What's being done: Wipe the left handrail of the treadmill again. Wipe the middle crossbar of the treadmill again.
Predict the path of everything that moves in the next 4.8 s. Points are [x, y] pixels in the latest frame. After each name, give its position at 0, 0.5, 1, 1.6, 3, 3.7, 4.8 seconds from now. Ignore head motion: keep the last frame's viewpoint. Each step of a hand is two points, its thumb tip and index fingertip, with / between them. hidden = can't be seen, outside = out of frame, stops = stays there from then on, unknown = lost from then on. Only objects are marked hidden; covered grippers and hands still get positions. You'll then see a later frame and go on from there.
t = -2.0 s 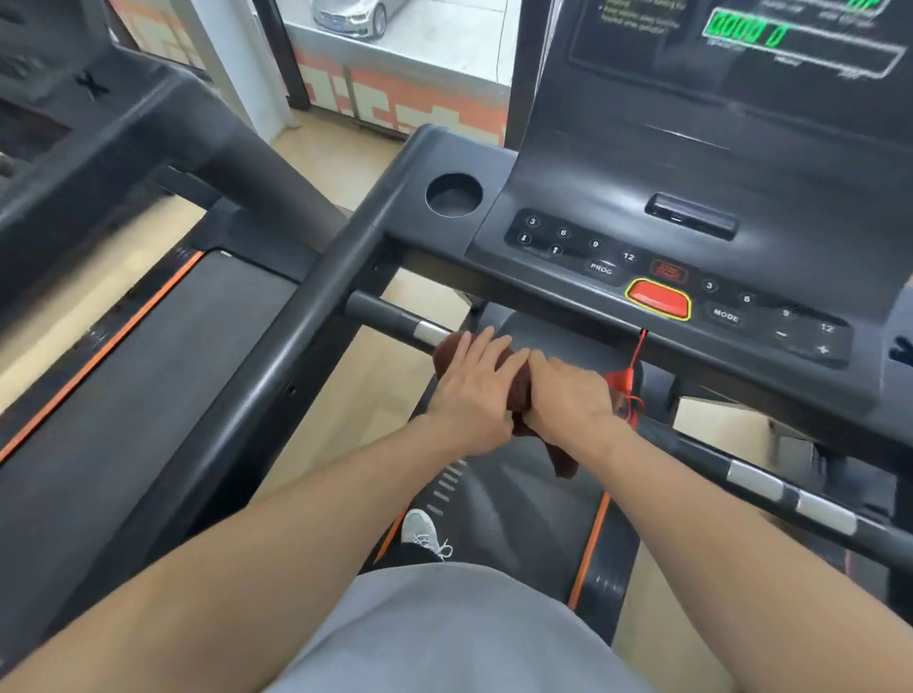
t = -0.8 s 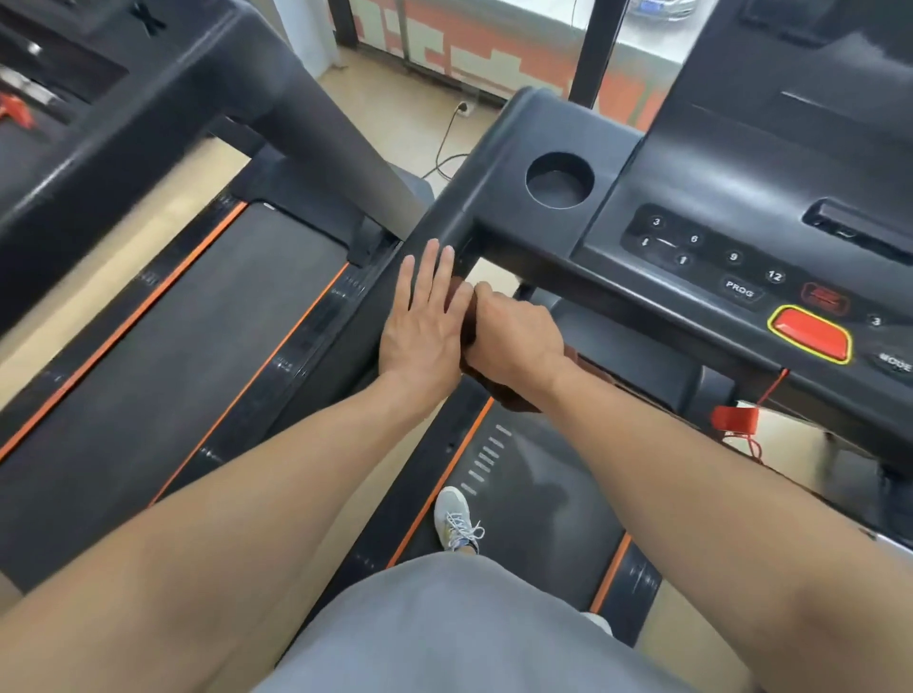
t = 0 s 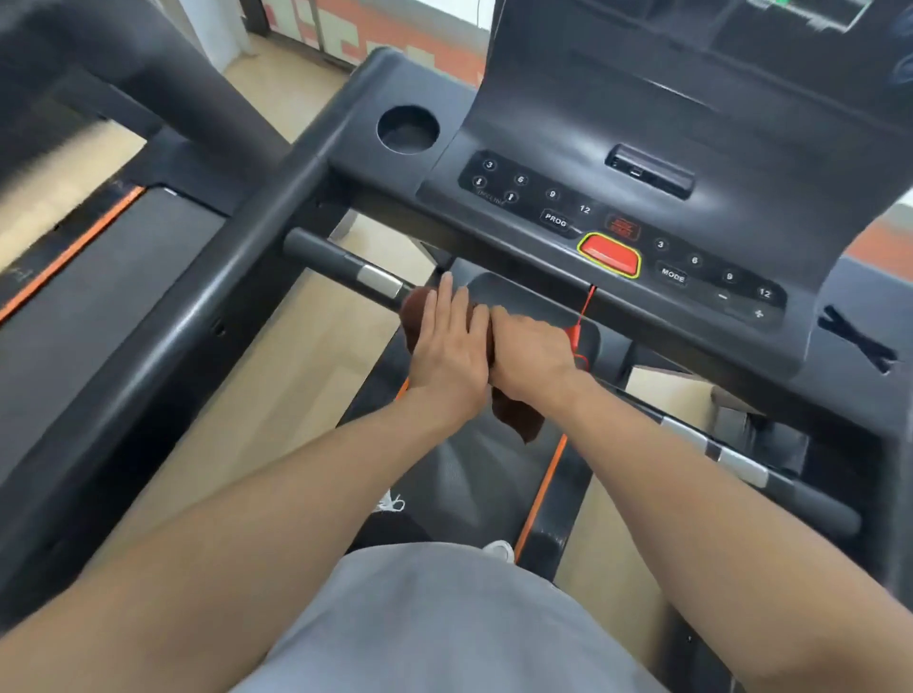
brown cloth: [492, 372] [463, 350] [370, 301] [355, 283] [765, 535] [645, 421] [638, 427]
left hand: [477, 356]/[479, 300] [400, 412]/[359, 358] [342, 350]/[322, 308] [325, 238]/[327, 219] [693, 406]/[677, 390] [561, 360]/[584, 345] [486, 340]/[471, 304]
right hand: [490, 352]/[497, 329] [491, 359]/[505, 343] [373, 298]/[377, 276] [353, 266]/[368, 273] [878, 592]/outside [569, 405]/[588, 363] [627, 402]/[641, 407]

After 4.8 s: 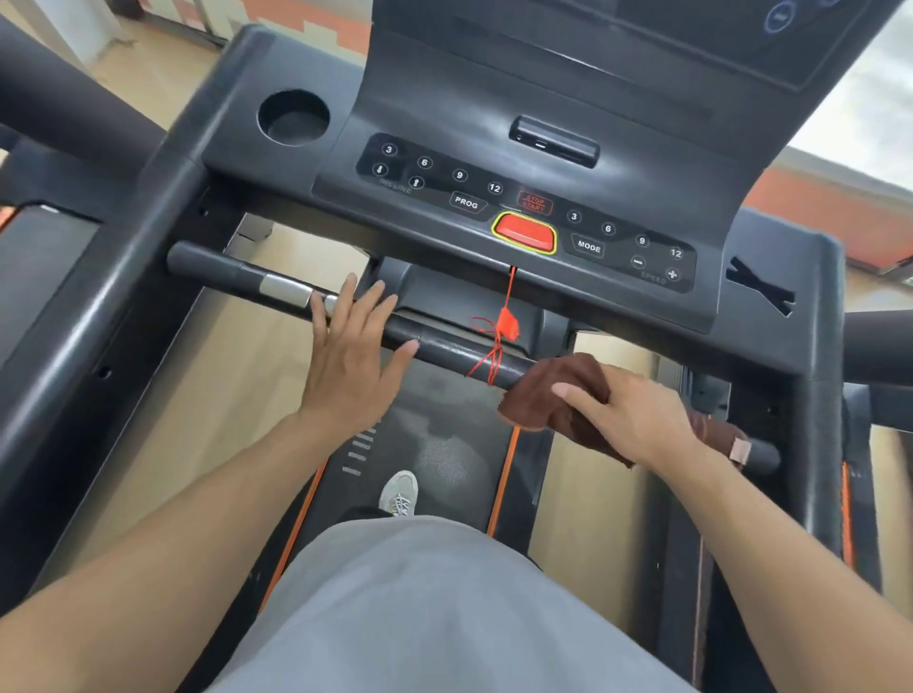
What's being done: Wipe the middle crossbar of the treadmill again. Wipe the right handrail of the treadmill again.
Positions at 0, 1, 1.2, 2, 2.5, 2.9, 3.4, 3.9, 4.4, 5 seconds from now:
brown cloth: [573, 403] [545, 386] [659, 418] [646, 434] [566, 396] [679, 432] [596, 411] [688, 439] outside outside
left hand: [411, 339]/[392, 302] [429, 355]/[431, 317] [519, 350]/[498, 328] [493, 348]/[491, 343] [489, 343]/[489, 313] [509, 345]/[482, 308] [562, 345]/[558, 307] [679, 403]/[639, 408] [753, 624]/[763, 633] outside
right hand: [559, 380]/[575, 381] [583, 427]/[560, 372] [704, 400]/[689, 364] [638, 440]/[648, 411] [557, 412]/[567, 381] [670, 455]/[678, 422] [611, 439]/[628, 376] [703, 473]/[748, 463] outside outside

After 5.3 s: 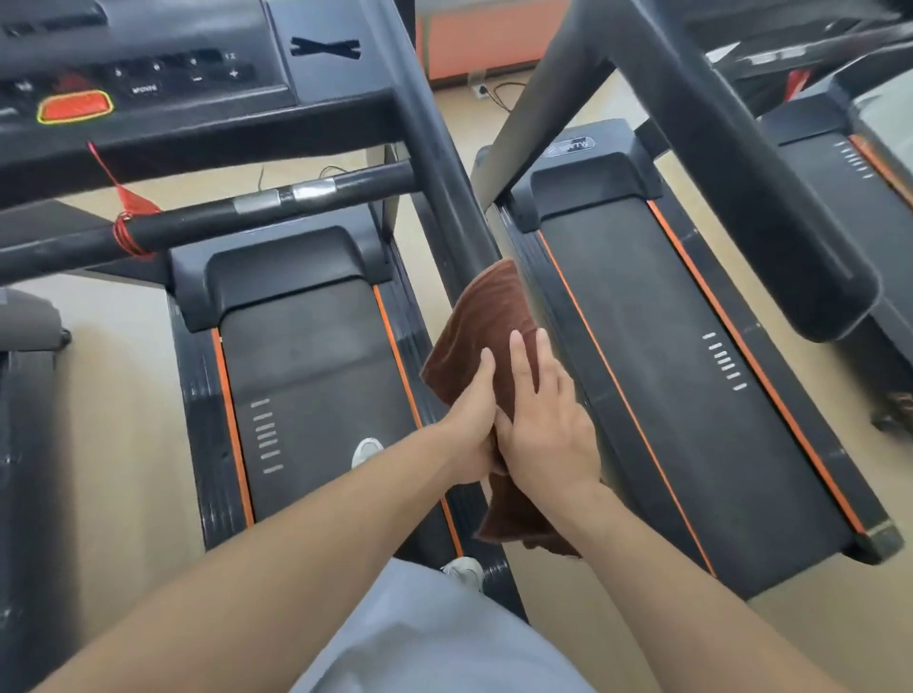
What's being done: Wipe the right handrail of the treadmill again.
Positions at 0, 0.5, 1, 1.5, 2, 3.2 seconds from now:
brown cloth: [492, 364] [434, 197] [411, 127] [450, 244] [488, 314] [354, 86]
left hand: [494, 339]/[514, 385] [453, 175]/[437, 161] [431, 113]/[415, 105] [467, 236]/[441, 246] [514, 313]/[472, 304] outside
right hand: [491, 408]/[524, 340] [434, 206]/[447, 158] [418, 117]/[420, 89] [460, 242]/[488, 204] [493, 315]/[515, 268] [350, 2]/outside

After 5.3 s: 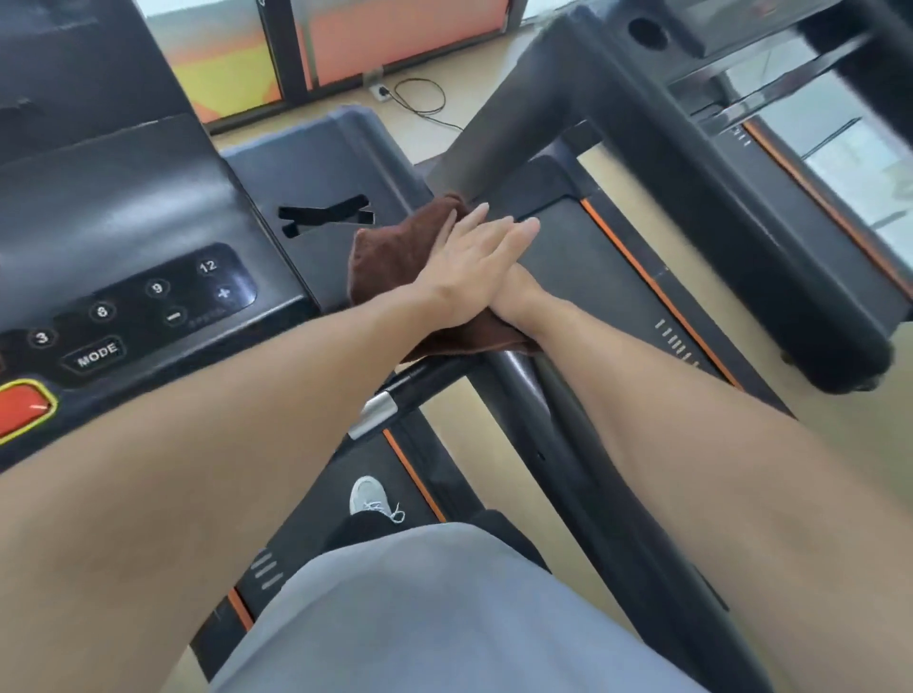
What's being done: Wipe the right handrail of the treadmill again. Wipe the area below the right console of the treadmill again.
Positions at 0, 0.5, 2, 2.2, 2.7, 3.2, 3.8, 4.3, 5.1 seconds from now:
brown cloth: [414, 272] [520, 429] [686, 663] [691, 671] outside outside outside [882, 549] outside
left hand: [532, 222]/[524, 219] [602, 418]/[565, 362] outside/[766, 648] outside/[779, 664] outside/[819, 655] outside/[899, 663] [843, 580]/[832, 572] [839, 557]/[823, 547] outside
right hand: [483, 271]/[480, 255] [550, 409]/[534, 395] [766, 653]/[718, 644] [797, 687]/[706, 657] [856, 689]/[835, 682] outside outside outside outside

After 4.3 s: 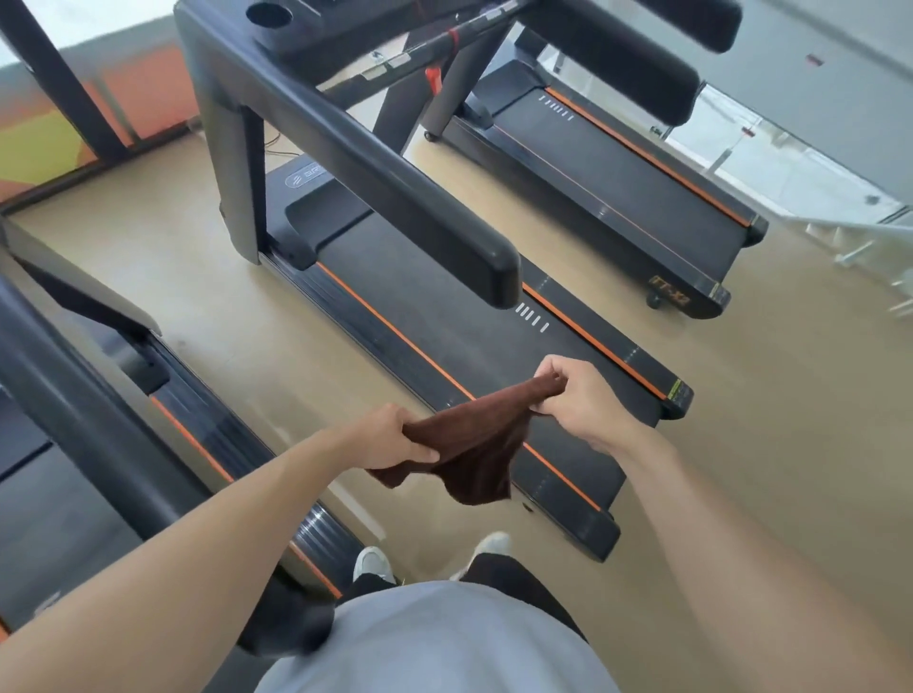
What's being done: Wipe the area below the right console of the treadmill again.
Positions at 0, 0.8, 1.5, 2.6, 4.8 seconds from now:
brown cloth: [474, 436] [575, 180] [479, 116] [317, 112] [313, 108]
left hand: [435, 454]/[430, 450] [558, 182]/[577, 180] [451, 113]/[450, 133] [304, 81]/[286, 113] [300, 93]/[267, 99]
right hand: [537, 402]/[535, 396] [584, 208]/[579, 175] [504, 56]/[497, 39] [314, 78]/[332, 153] [309, 72]/[314, 140]

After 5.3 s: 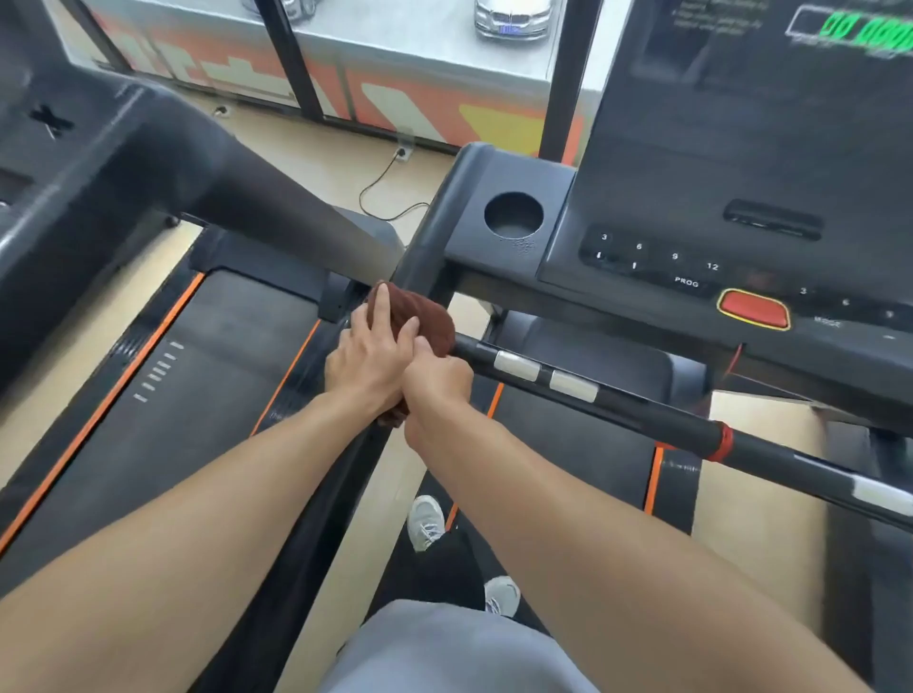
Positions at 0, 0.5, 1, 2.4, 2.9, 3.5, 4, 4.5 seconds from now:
brown cloth: [414, 326] [545, 106] [493, 200] [506, 203] [509, 216] [494, 230] [506, 155] [486, 229]
left hand: [410, 317]/[380, 284] [508, 147]/[510, 129] [432, 214]/[422, 196] [435, 197]/[427, 191] [435, 203]/[426, 189] [423, 186]/[428, 194] [423, 193]/[429, 198] [400, 170]/[431, 202]
right hand: [412, 343]/[406, 365] [533, 115]/[535, 85] [447, 248]/[496, 195] [513, 233]/[520, 229] [519, 231]/[514, 214] [460, 270]/[473, 215] [486, 164]/[487, 120] [454, 259]/[442, 221]

